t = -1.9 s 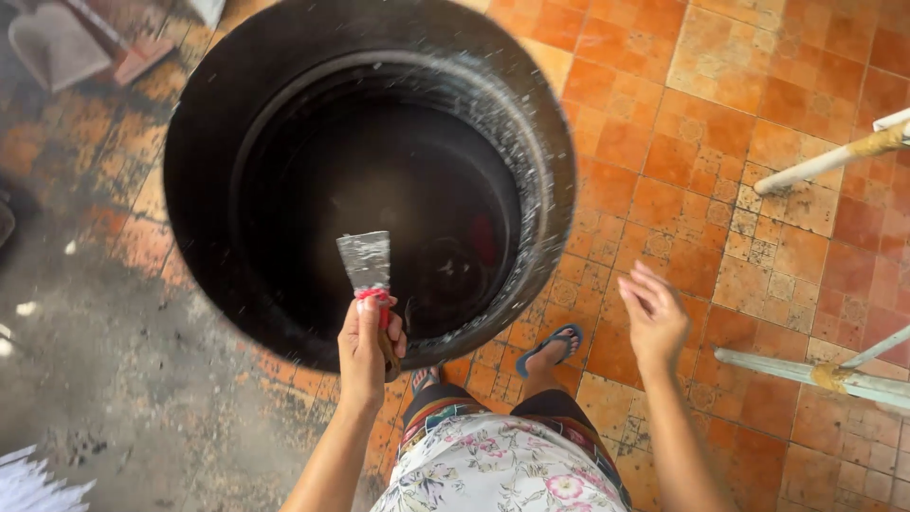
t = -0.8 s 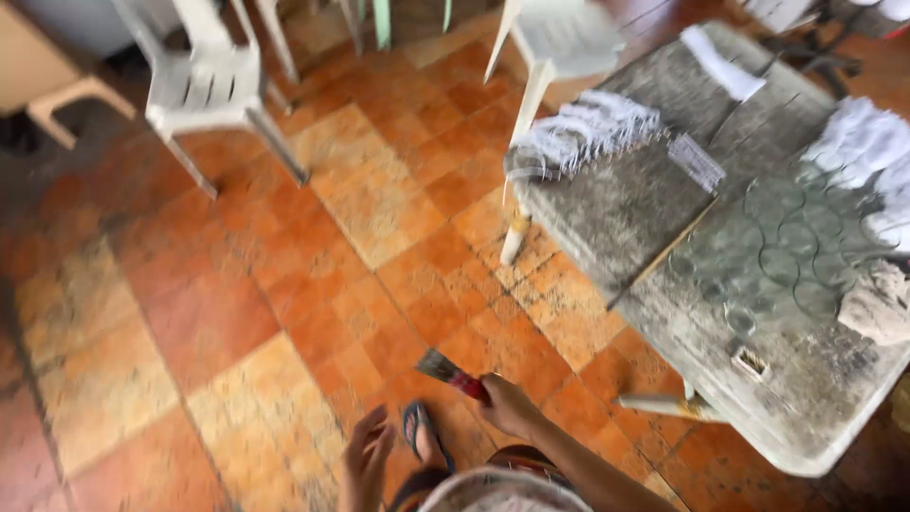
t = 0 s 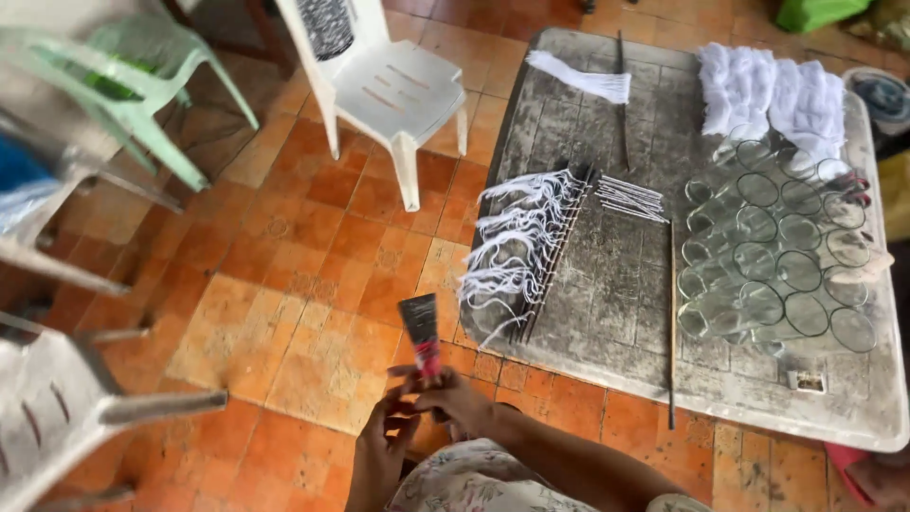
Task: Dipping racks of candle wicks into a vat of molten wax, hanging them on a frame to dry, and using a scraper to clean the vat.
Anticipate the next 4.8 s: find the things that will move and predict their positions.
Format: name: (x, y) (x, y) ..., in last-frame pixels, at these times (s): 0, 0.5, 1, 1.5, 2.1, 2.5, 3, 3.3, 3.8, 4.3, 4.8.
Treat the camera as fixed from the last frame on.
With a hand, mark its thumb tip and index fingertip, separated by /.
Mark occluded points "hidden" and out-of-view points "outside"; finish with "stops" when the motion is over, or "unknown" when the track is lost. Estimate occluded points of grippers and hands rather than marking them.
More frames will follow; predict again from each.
metal scraper with red handle: (424, 341) (548, 313) (536, 370) (555, 314) (568, 335) (559, 342) (566, 330) (562, 333) (553, 341) (521, 325) (541, 338)
wooden stick with white wicks: (553, 256) (553, 256) (553, 256) (553, 256) (553, 256) (560, 245) (564, 240) (564, 241) (563, 245) (553, 225) (546, 237)
wooden stick with white wicks: (547, 255) (547, 255) (547, 255) (547, 255) (547, 255) (558, 243) (562, 238) (562, 239) (561, 244) (537, 220) (540, 235)
left hand: (415, 416)/(407, 391) (406, 278)/(403, 283) (514, 314)/(512, 296) (514, 272)/(523, 276) (562, 137)/(556, 136) (611, 151)/(606, 147) (616, 156)/(609, 149) (609, 152)/(605, 148) (607, 152)/(601, 146) (594, 109)/(593, 106) (585, 138)/(585, 137)
right hand: (416, 403)/(408, 397) (505, 309)/(519, 311) (506, 346)/(510, 350) (524, 294)/(527, 294) (552, 314)/(552, 318) (543, 320)/(541, 328) (553, 309)/(551, 316) (551, 311)/(550, 319) (543, 318)/(538, 324) (518, 298)/(511, 301) (533, 314)/(531, 323)

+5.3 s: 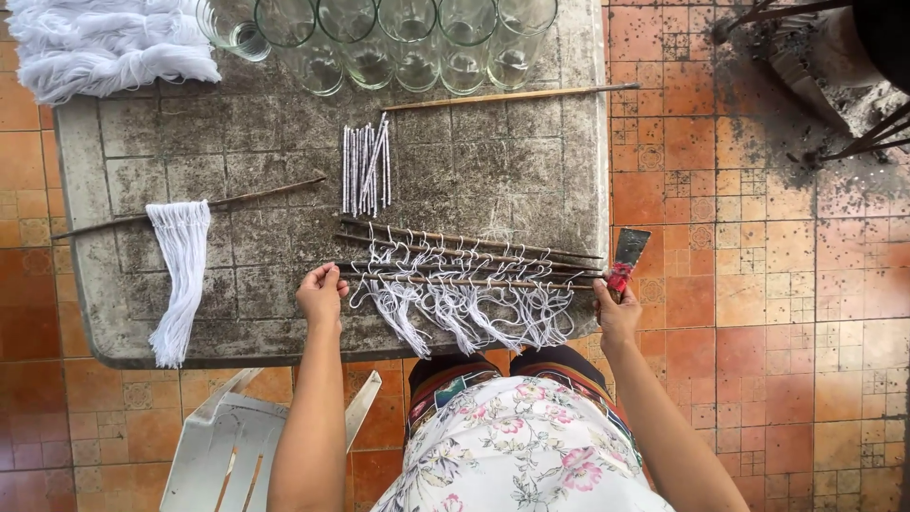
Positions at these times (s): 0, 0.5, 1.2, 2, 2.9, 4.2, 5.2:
metal scraper with red handle: (623, 266) (630, 280) (776, 316) outside outside outside outside
wooden stick with white wicks: (466, 273) (473, 281) (560, 298) outside outside outside outside
wooden stick with white wicks: (466, 282) (473, 290) (558, 306) outside outside outside outside
left hand: (335, 270)/(333, 268) (339, 265)/(328, 270) (427, 278)/(418, 274) outside outside outside outside
right hand: (596, 281)/(605, 282) (599, 294)/(608, 298) (734, 327)/(735, 328) outside outside outside outside

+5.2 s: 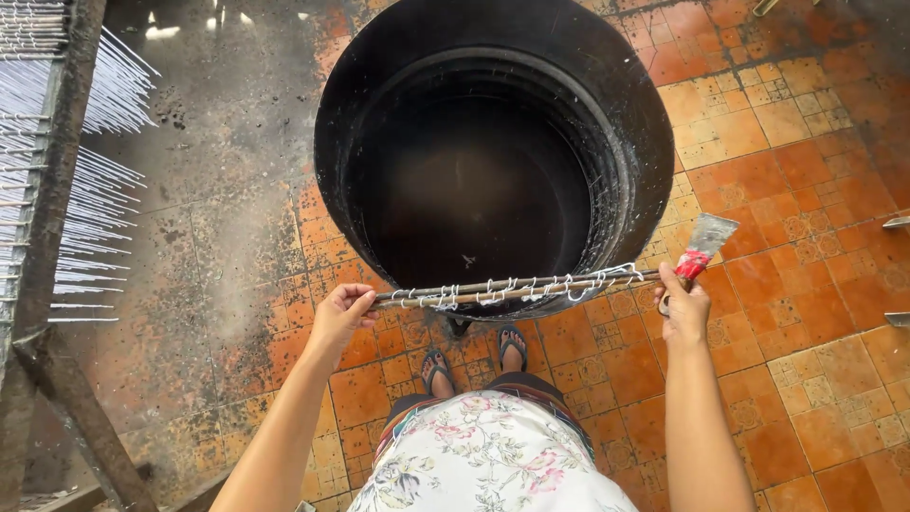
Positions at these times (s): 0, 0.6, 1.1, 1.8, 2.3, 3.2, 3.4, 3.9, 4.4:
metal scraper with red handle: (697, 255) (547, 291) (533, 306) (515, 266) (527, 246) (555, 230) (557, 222) (556, 216) (564, 226)
wooden stick with white wicks: (515, 284) (513, 277) (508, 221) (467, 64) (479, 215) (489, 199) (492, 200) (489, 207) (487, 217)
wooden stick with white wicks: (515, 293) (518, 284) (522, 279) (499, 255) (497, 246) (510, 241) (520, 236) stops
left hand: (372, 294)/(369, 290) (472, 282)/(474, 270) (475, 232)/(475, 224) (442, 71)/(441, 67) (462, 217)/(458, 217) (469, 202)/(459, 199) (470, 205)/(461, 208) (465, 210)/(463, 214) (465, 218)/(462, 220)
right hand: (661, 266)/(669, 272) (535, 314)/(529, 304) (516, 314)/(518, 276) (500, 271)/(497, 247) (505, 247)/(505, 232) (533, 228)/(536, 216) (534, 222)/(536, 209) (533, 218)/(533, 207) (538, 226)/(543, 215)

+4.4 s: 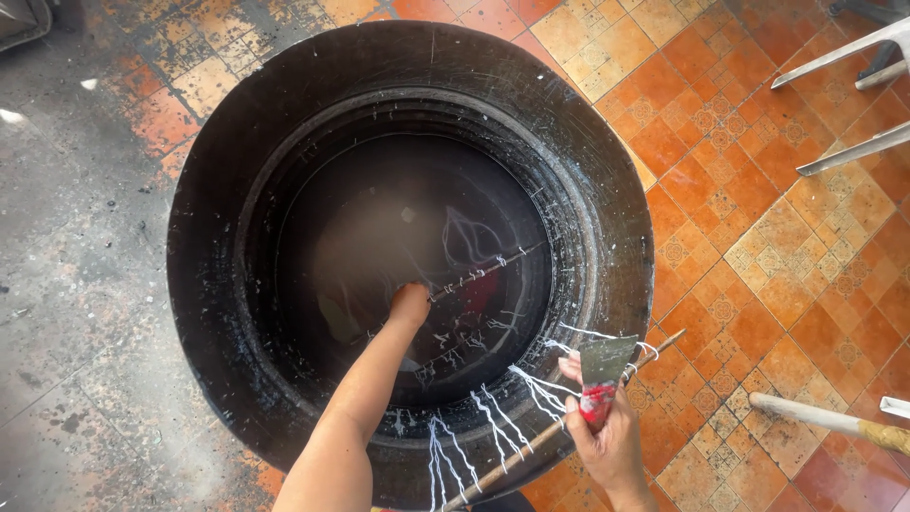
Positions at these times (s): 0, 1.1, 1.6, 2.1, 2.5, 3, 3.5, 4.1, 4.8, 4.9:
metal scraper with red handle: (600, 385) (527, 257) (537, 258) (532, 264) (533, 266) (543, 267) (547, 264) (547, 263) (541, 273) (536, 274)
wooden stick with white wicks: (449, 289) (437, 295) (443, 299) (441, 309) (443, 315) (447, 313) (447, 320) (456, 319) (443, 334) (442, 334)
wooden stick with white wicks: (557, 425) (530, 479) stops
left hand: (427, 301)/(424, 304) (433, 314)/(425, 286) (405, 320)/(398, 303) (374, 338)/(368, 323) (356, 355)/(351, 335) (304, 370)/(301, 344) (284, 396)/(287, 366) (285, 400)/(284, 375) (269, 417)/(269, 396) (269, 414)/(268, 396)
right hand: (570, 401)/(564, 370) (537, 288)/(533, 269) (542, 290)/(543, 269) (542, 296)/(540, 278) (540, 300)/(540, 278) (547, 300)/(547, 283) (553, 296)/(553, 280) (557, 304)/(557, 283) (539, 303)/(539, 288) (538, 305)/(538, 289)

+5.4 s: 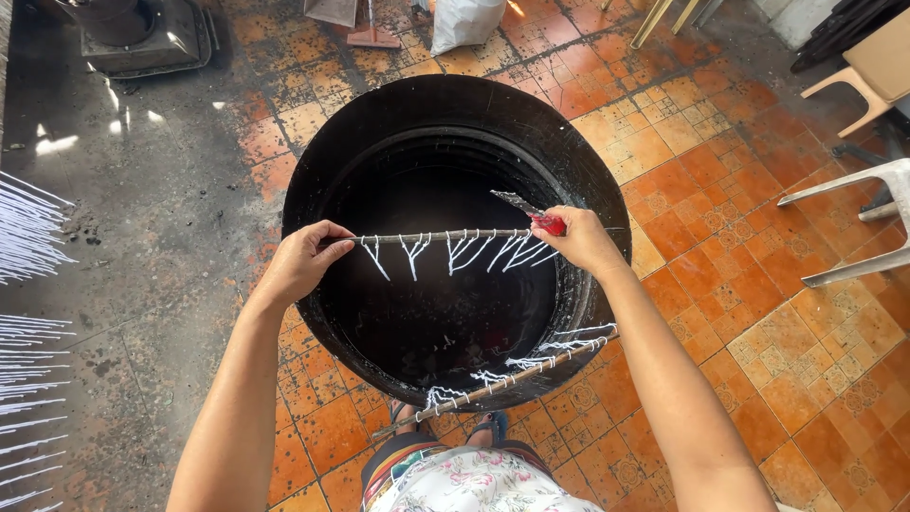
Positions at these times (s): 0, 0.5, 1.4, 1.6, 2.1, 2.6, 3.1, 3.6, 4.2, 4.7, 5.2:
metal scraper with red handle: (536, 215) (532, 217) (595, 215) (617, 238) (566, 232) (535, 256) (544, 216) (522, 263) (513, 242) (494, 213) (498, 280)
wooden stick with white wicks: (469, 233) (469, 238) (473, 224) (478, 207) (480, 187) (487, 158) (489, 162) (490, 151) (498, 148) (500, 146) (514, 147)
left hand: (352, 244)/(351, 240) (353, 246)/(352, 241) (345, 239)/(345, 232) (341, 233)/(341, 228) (336, 223)/(338, 219) (330, 205)/(330, 203) (335, 213)/(334, 211) (335, 208)/(333, 205) (343, 204)/(343, 201) (352, 198)/(352, 197) (365, 199)/(365, 198)
right hand: (535, 238)/(539, 229) (534, 240)/(536, 229) (577, 223)/(584, 212) (594, 242)/(612, 242) (555, 237)/(568, 249) (535, 267)/(550, 274) (538, 226)/(549, 235) (520, 275)/(537, 276) (511, 254)/(526, 263) (489, 227)/(502, 231) (503, 292)/(518, 298)

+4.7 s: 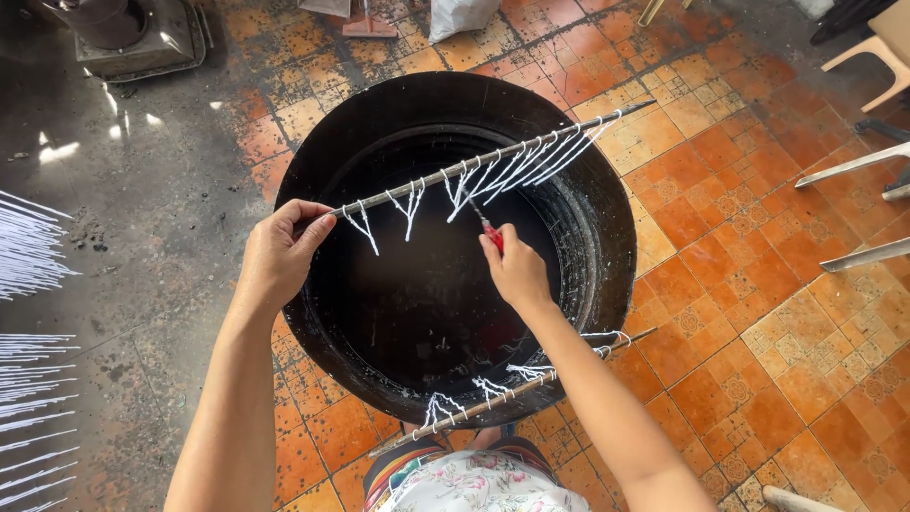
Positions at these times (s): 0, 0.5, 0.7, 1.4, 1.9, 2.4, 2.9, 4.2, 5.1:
metal scraper with red handle: (485, 223) (493, 290) (503, 234) (474, 276) (519, 233) (485, 270) (480, 264) (484, 251) (469, 313)
wooden stick with white wicks: (485, 158) (499, 159) (505, 167) (516, 165) (520, 170) (523, 161) (517, 167) stops
left hand: (329, 220)/(330, 217) (342, 222)/(343, 219) (345, 227)/(346, 224) (355, 225)/(354, 224) (356, 227)/(358, 226) (354, 224)/(356, 223) (364, 236)/(366, 233) (362, 241)/(364, 237) (358, 246)/(360, 242)
right hand: (479, 238)/(494, 241) (497, 303)/(514, 307) (498, 252)/(508, 257) (476, 289)/(493, 291) (513, 252)/(520, 260) (488, 282)/(505, 286) (483, 284)/(486, 288) (483, 268)/(487, 283) (476, 326)/(492, 331)

